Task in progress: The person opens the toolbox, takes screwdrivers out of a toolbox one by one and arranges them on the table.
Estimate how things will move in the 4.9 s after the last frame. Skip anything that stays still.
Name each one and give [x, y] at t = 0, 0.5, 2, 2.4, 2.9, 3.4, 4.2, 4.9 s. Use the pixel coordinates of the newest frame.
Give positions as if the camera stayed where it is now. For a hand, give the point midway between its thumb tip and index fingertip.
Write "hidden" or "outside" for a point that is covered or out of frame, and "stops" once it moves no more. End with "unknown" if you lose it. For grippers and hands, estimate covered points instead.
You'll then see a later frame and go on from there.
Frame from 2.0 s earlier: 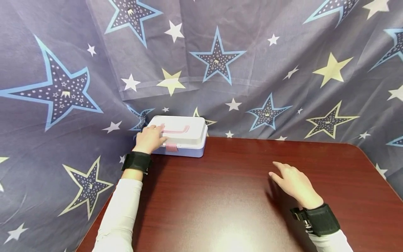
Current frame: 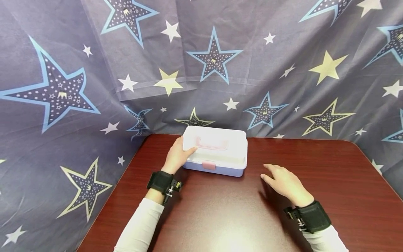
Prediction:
white and lavender plastic toolbox: [215, 150] [231, 159] [240, 170] [246, 177] [251, 177] stops
left hand: [184, 141] [199, 151] [202, 160] [217, 186] [222, 182] [221, 163] stops
right hand: [254, 169] [256, 174] [269, 156] [256, 141] [259, 145] [260, 171] stops

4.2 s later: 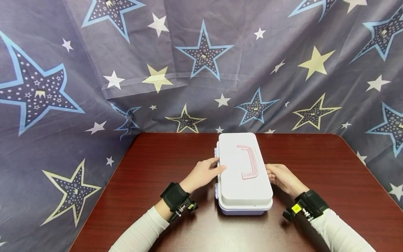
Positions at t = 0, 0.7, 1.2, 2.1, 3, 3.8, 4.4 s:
left hand: [215, 161] [215, 161] [215, 161] [215, 161] [222, 155] [262, 195] [258, 195]
right hand: [253, 167] [255, 167] [258, 164] [258, 173] [266, 176] [265, 182] [265, 186]

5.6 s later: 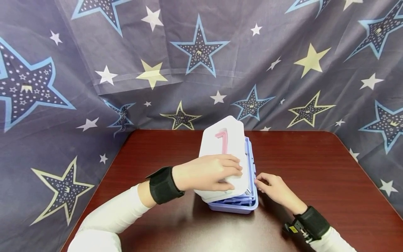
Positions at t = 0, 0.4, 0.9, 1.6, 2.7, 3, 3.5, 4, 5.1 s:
white and lavender plastic toolbox: [230, 168] [228, 167] [215, 167] [212, 170] [217, 170] stops
yellow-handled screwdriver: hidden hidden [221, 160] [221, 160] [221, 160] [221, 160] [221, 160] [218, 160] [272, 147]
left hand: [229, 181] [208, 174] [164, 172] [155, 185] [146, 164] [145, 146] [152, 146] [164, 162] [167, 166]
right hand: [246, 182] [246, 183] [245, 184] [248, 181] [260, 160] [238, 149] [214, 153] [214, 151] [264, 140]

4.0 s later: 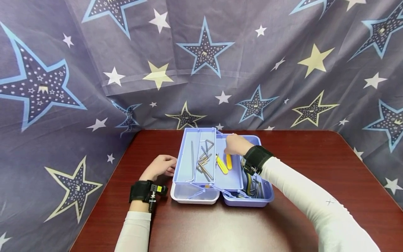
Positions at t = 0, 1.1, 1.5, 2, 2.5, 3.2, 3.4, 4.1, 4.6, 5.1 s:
yellow-handled screwdriver: [229, 157] [282, 143] [307, 160] [302, 175] [309, 168] stops
yellow-handled screwdriver: [220, 162] [220, 162] [220, 162] [220, 162] [220, 162] [220, 162] [220, 162] [221, 164] [223, 161] [236, 152]
right hand: [220, 150] [269, 139] [293, 157] [291, 174] [291, 165] [259, 143] [244, 144] [215, 161] [219, 163] [231, 153]

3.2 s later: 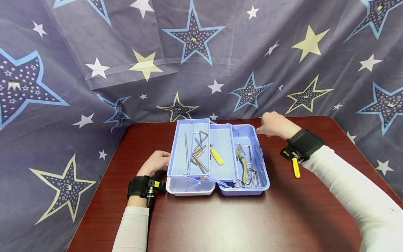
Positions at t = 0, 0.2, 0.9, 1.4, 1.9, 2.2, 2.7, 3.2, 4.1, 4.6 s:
yellow-handled screwdriver: [215, 153] [215, 153] [215, 156] [217, 153] [230, 144] [243, 140] [278, 141] [287, 153] [285, 163] [287, 165]
right hand: [253, 134] [238, 135] [209, 154] [213, 156] [225, 145] [238, 141] [273, 145] [282, 157] [277, 165] [263, 147]

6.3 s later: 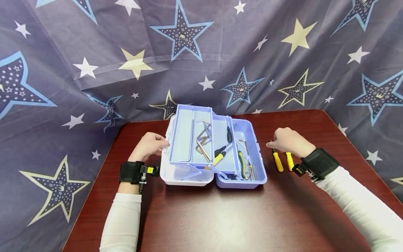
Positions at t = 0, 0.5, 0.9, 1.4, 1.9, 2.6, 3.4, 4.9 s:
black-handled screwdriver: [229, 134] [229, 134] [229, 134] [229, 134] [220, 141] [209, 134] [245, 125] [255, 152]
left hand: [161, 144] [161, 155] stops
right hand: [264, 149] [250, 144] [235, 140] [213, 138] [210, 136] [207, 140] [242, 130] [235, 139]

